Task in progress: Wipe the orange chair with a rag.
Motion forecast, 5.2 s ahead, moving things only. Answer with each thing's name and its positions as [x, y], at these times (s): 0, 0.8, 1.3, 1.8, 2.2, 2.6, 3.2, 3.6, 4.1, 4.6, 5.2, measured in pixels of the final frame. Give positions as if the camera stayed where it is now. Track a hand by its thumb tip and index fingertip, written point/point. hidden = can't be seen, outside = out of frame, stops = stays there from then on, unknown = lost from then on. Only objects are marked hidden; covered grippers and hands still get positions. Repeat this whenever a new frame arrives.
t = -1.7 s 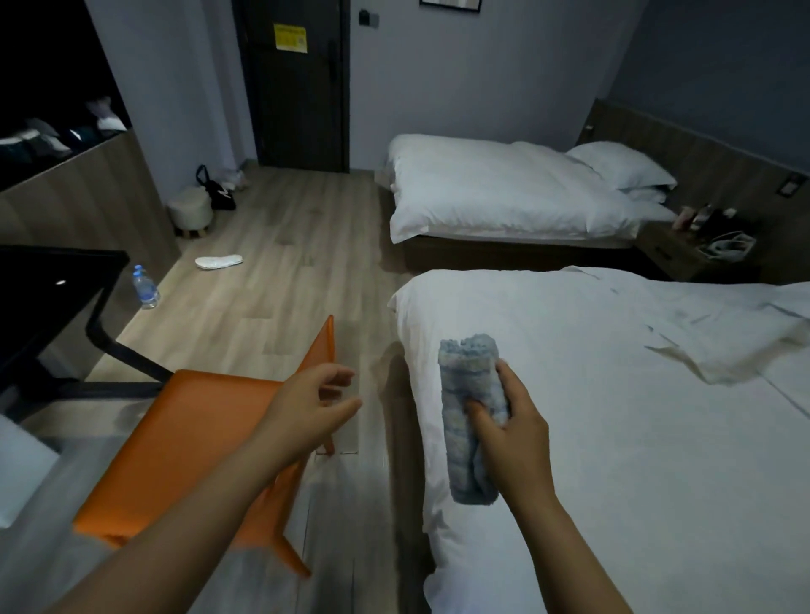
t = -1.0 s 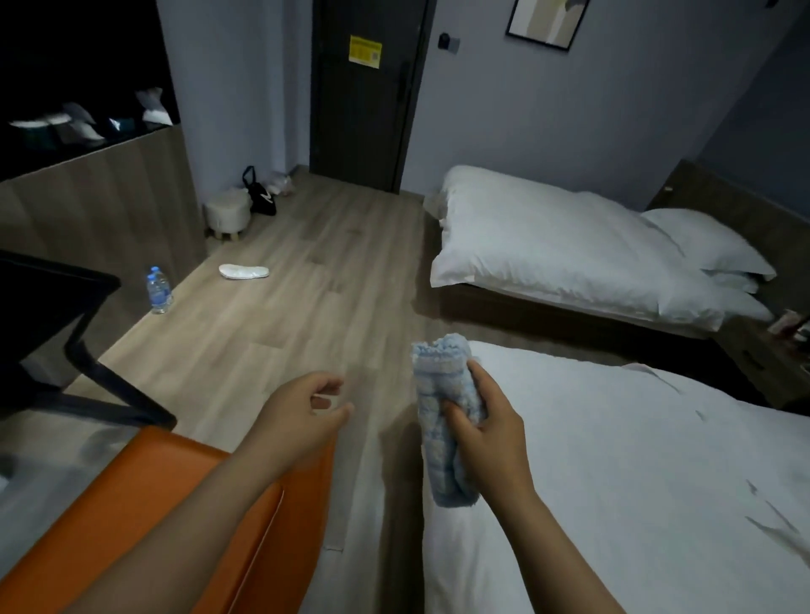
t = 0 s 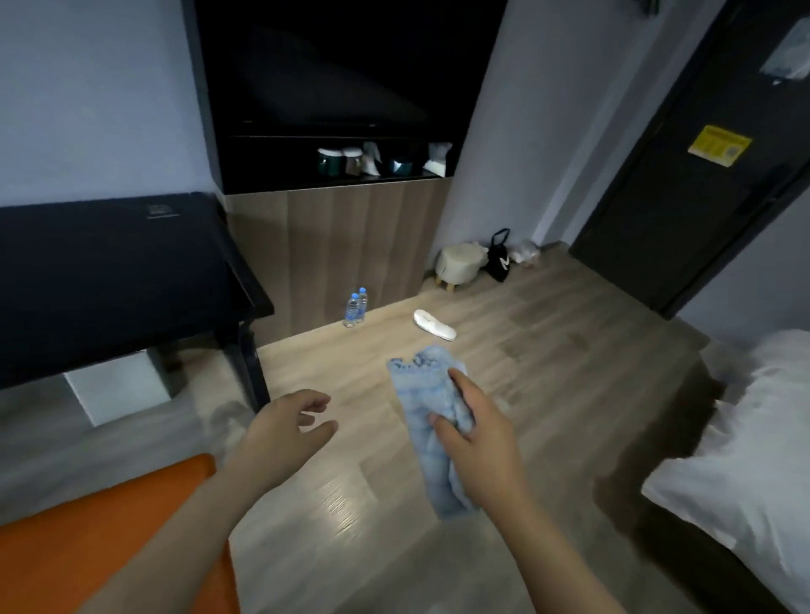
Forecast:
blue and white striped rag: [433, 428] [201, 417] [344, 583] outside outside outside outside outside outside outside outside
left hand: [335, 420]/[330, 395] [156, 534]/[104, 553] outside outside outside outside outside outside outside outside outside
right hand: [438, 415]/[448, 369] [188, 415]/[124, 398] [330, 593]/outside outside outside outside outside outside outside outside outside

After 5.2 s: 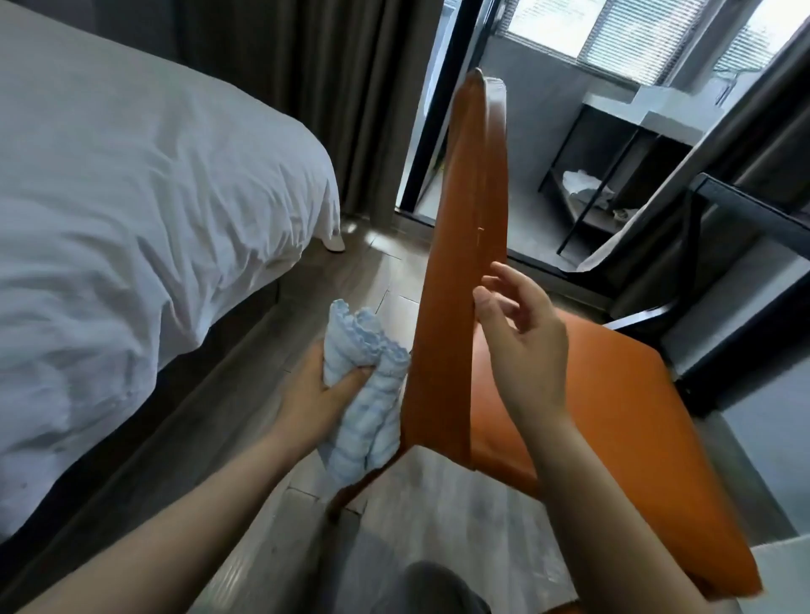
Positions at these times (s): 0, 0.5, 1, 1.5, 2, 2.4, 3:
blue and white striped rag: [366, 392] [360, 238] [422, 151] [420, 192] [401, 337] [386, 392] [389, 209]
left hand: [385, 377]/[363, 365] [364, 193]/[353, 194] [438, 101]/[423, 100] [442, 146]/[429, 145] [423, 298]/[414, 311] [407, 351]/[401, 352] [398, 159]/[386, 176]
right hand: [483, 290]/[494, 262] [482, 144]/[500, 103] [488, 156]/[500, 127] [486, 155]/[498, 127] [487, 151]/[504, 118] [487, 153]/[503, 120] [489, 156]/[501, 126]

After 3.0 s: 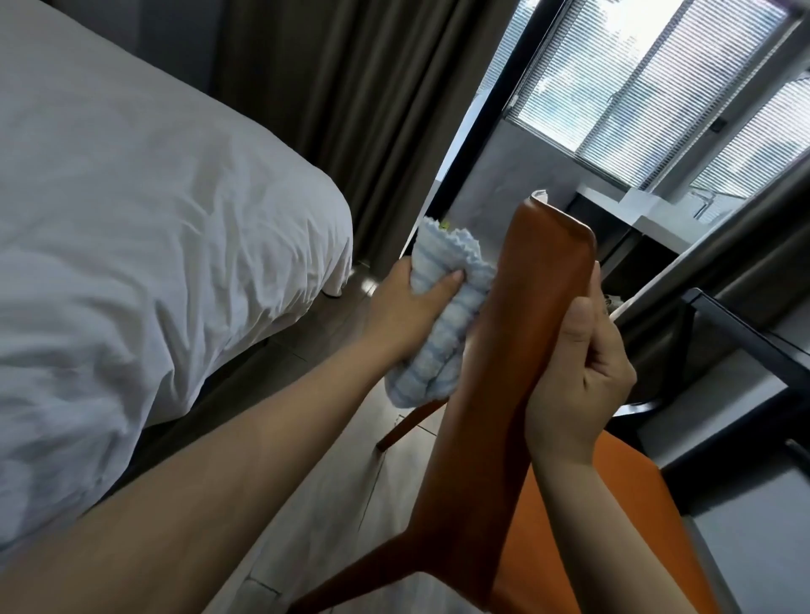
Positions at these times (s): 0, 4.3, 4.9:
blue and white striped rag: [442, 314] [413, 414] [402, 422]
left hand: [464, 270]/[440, 277] [435, 371]/[422, 378] [435, 361]/[420, 368]
right hand: [583, 308]/[593, 274] [583, 316]/[576, 285] [579, 314]/[591, 282]

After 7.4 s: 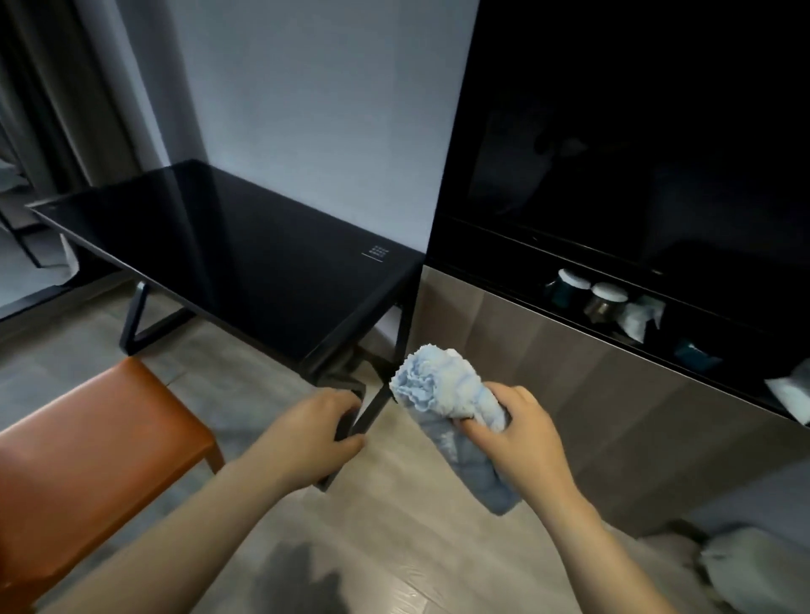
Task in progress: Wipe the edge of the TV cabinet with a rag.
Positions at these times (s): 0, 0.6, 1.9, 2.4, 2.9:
blue and white striped rag: [453, 420] [472, 309] [494, 256] [475, 261] [470, 259]
left hand: [372, 428]/[369, 403] [410, 298]/[413, 284] [463, 271]/[462, 250] [450, 285]/[452, 261] [450, 289]/[452, 263]
right hand: [462, 417]/[464, 391] [477, 309]/[481, 299] [508, 270]/[508, 258] [487, 270]/[488, 257] [481, 262]/[485, 253]

